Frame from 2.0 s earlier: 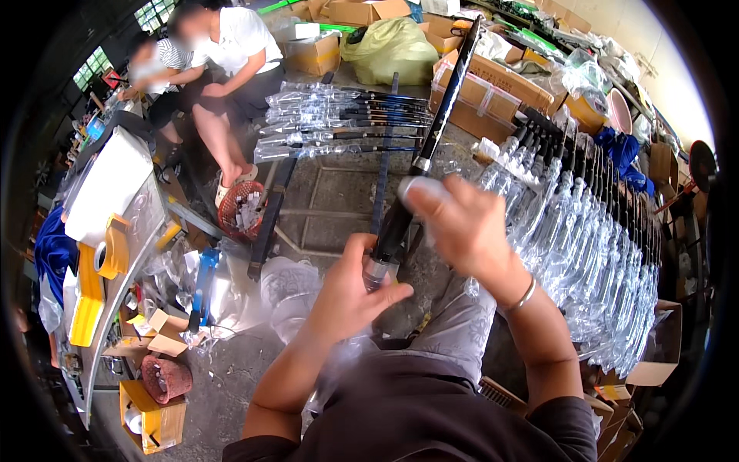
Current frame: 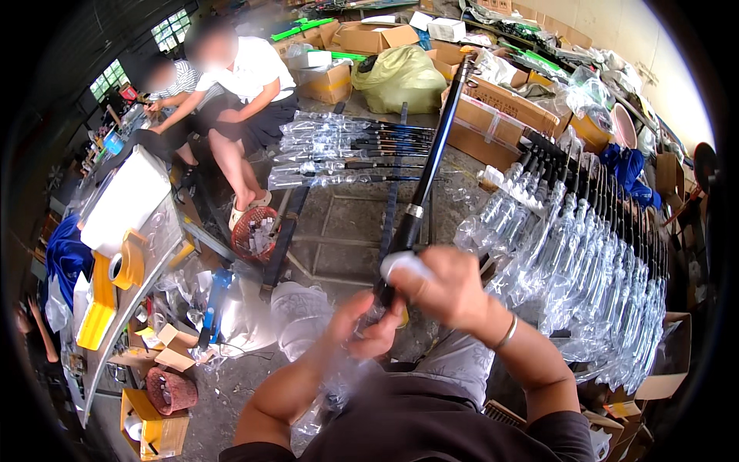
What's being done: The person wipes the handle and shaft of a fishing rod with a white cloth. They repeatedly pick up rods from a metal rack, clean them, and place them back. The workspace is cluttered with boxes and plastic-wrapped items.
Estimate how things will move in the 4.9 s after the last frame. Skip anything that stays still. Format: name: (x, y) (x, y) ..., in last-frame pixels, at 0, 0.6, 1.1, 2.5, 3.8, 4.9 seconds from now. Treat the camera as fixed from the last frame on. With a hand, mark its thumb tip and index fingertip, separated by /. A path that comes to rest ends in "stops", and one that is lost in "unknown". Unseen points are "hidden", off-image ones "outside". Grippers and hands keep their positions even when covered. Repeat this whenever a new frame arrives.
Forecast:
black and blue fishing rod with plastic-wrapped handle: (402, 243) (393, 249) (393, 255) (407, 239) (400, 256) (410, 248)
white cloth: (404, 266) (408, 247) (412, 245) (403, 257) (419, 229) (432, 212)
left hand: (364, 292)/(391, 314) (362, 291)/(386, 315) (375, 292)/(395, 306) (396, 303)/(393, 275) (386, 300)/(376, 270) (398, 298)/(396, 273)
right hand: (409, 289)/(395, 269) (412, 282)/(394, 260) (420, 276)/(403, 255) (421, 272)/(405, 250) (432, 256)/(418, 232) (437, 246)/(426, 223)

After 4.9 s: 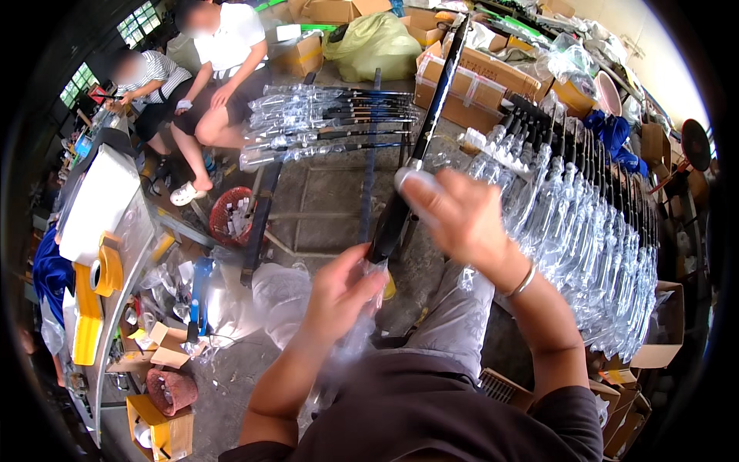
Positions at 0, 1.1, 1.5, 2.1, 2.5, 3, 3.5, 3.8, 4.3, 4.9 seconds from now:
black and blue fishing rod with plastic-wrapped handle: (391, 222) (387, 207) (383, 231) (386, 245) (393, 242) (390, 251) (396, 255) (399, 256) (402, 261) (383, 266)
white cloth: (415, 181) (377, 256) (413, 195) (411, 197) (421, 202) (439, 172) (442, 181) (441, 185) (447, 182) (446, 170)
left hand: (382, 277)/(378, 250) (382, 285)/(390, 262) (361, 287)/(381, 288) (360, 298)/(376, 307) (375, 305)/(378, 286) (368, 314)/(366, 312) (363, 315)/(381, 332) (362, 315)/(382, 332) (360, 317)/(378, 334) (358, 326)/(366, 337)
right hand: (421, 218)/(408, 194) (398, 262)/(380, 236) (414, 223)/(396, 196) (413, 215)/(396, 189) (429, 213)/(409, 183) (437, 194)/(425, 165) (441, 195)/(425, 177) (433, 203)/(417, 186) (440, 204)/(421, 179) (439, 180)/(427, 157)

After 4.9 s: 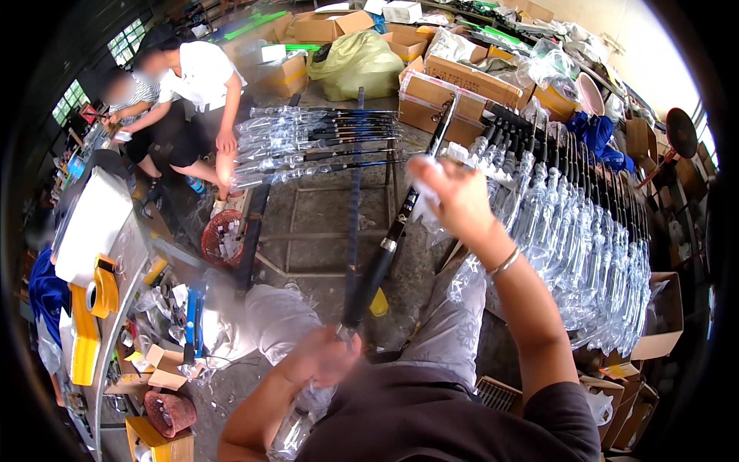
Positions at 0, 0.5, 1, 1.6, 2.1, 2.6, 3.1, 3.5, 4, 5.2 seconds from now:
black and blue fishing rod with plastic-wrapped handle: (369, 281) (368, 277) (372, 282) (364, 259) (342, 228) (360, 221) (355, 228) (310, 194) (305, 194) (325, 193)
white cloth: (426, 185) (393, 230) (424, 187) (400, 247) (403, 298) (398, 195) (370, 224) (397, 254) (403, 229) (404, 241)
left hand: (348, 340)/(358, 350) (356, 339)/(358, 340) (351, 343)/(357, 349) (344, 309)/(328, 299) (337, 286)/(321, 278) (352, 284)/(334, 278) (357, 271)/(338, 267) (319, 253)/(303, 256) (319, 259)/(311, 261) (334, 257)/(329, 258)
right hand: (420, 194)/(406, 173) (406, 225)/(387, 207) (418, 200)/(404, 179) (401, 241)/(380, 217) (389, 298)/(373, 265) (405, 209)/(389, 180) (382, 230)/(358, 207) (402, 263)/(389, 238) (416, 209)/(395, 208) (424, 229)/(407, 209)

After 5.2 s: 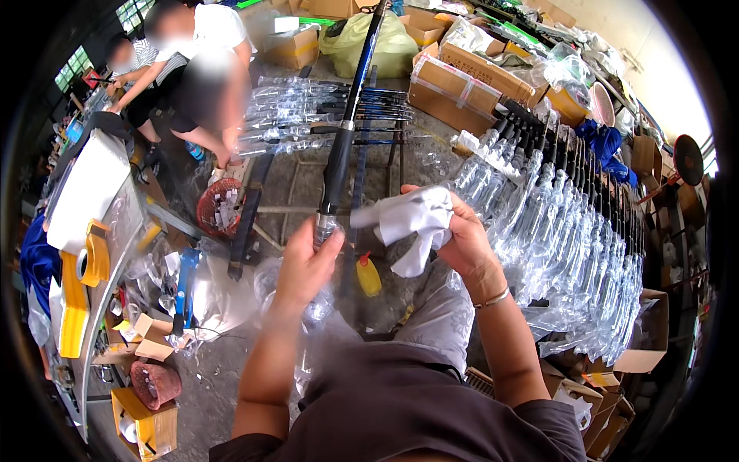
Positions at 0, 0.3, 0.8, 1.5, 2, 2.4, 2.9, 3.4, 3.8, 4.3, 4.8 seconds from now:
black and blue fishing rod with plastic-wrapped handle: (336, 166) (354, 158) (374, 144) (350, 114) (377, 159) (383, 169) (386, 185) (386, 195) (392, 200) (387, 197) (386, 198)
white cloth: (413, 223) (417, 225) (420, 225) (385, 228) (451, 198) (447, 153) (420, 151) (421, 164) (437, 158) (402, 221) (391, 247)
left hand: (339, 233)/(334, 234) (366, 231)/(356, 226) (384, 221)/(375, 220) (361, 207)/(351, 206) (380, 232)/(376, 235) (383, 240)/(371, 235) (381, 244)/(364, 232) (385, 258)/(376, 244) (378, 263)/(380, 264) (350, 261)/(372, 288) (347, 262)/(371, 296)
right hand: (434, 214)/(419, 192) (459, 206)/(424, 190) (457, 195)/(423, 190) (401, 240)/(392, 234) (435, 192)/(440, 182) (442, 164)/(444, 138) (425, 174)/(410, 148) (401, 183)/(418, 146) (432, 184)/(431, 150) (409, 217)/(402, 191) (392, 231)/(389, 211)

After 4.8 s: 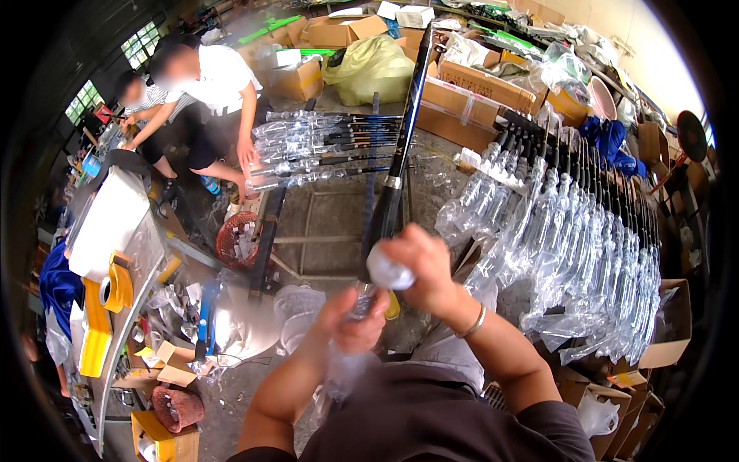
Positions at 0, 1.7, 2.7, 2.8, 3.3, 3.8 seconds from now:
black and blue fishing rod with plastic-wrapped handle: (382, 223) (389, 233) (394, 221) (370, 183) (301, 135) (297, 140)
white cloth: (389, 268) (413, 210) (425, 202) (387, 252) (443, 309) (440, 307)
left hand: (350, 284)/(376, 315) (388, 283)/(371, 263) (363, 272)/(382, 293) (349, 241)/(365, 259) (333, 170)/(327, 177) (326, 175)/(323, 176)
right hand: (391, 253)/(383, 235) (417, 219)/(410, 191) (409, 205)/(415, 194) (392, 252)/(388, 232) (442, 292)/(437, 303) (439, 290)/(434, 300)

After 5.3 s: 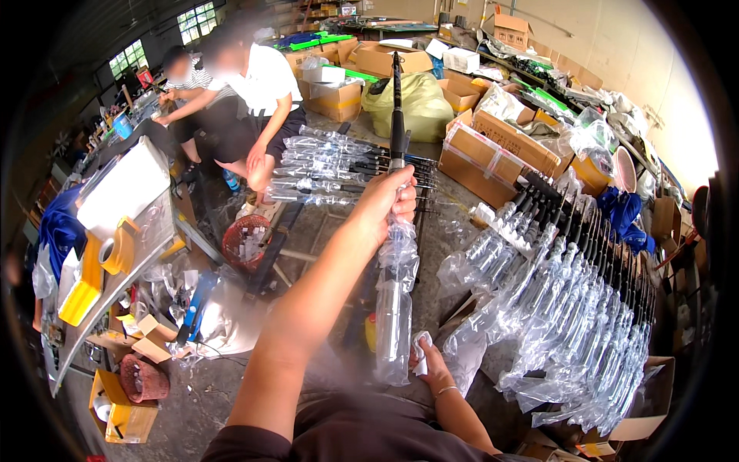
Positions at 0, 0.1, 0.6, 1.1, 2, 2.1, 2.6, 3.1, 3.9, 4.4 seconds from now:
black and blue fishing rod with plastic-wrapped handle: (397, 139) (399, 139) (401, 142) (403, 148) (509, 160) (530, 171) (551, 212) (558, 213) stops
white cloth: (420, 352) (420, 353) (421, 352) (421, 352) (401, 347) (410, 340) (463, 343) (464, 365) stops
left hand: (411, 167)/(412, 182) (411, 167)/(412, 183) (412, 170)/(411, 185) (413, 179)/(413, 193) (430, 240)/(424, 204) (449, 269)/(442, 230) (494, 267)/(493, 255) (520, 250)/(516, 239) stops
right hand: (422, 337)/(415, 346) (421, 337)/(414, 346) (420, 337)/(413, 345) (422, 338)/(413, 343) (400, 356)/(395, 340) (407, 348)/(407, 332) (455, 342)/(456, 331) (472, 357)/(457, 354) (475, 355)/(460, 352) (476, 357)/(463, 353)

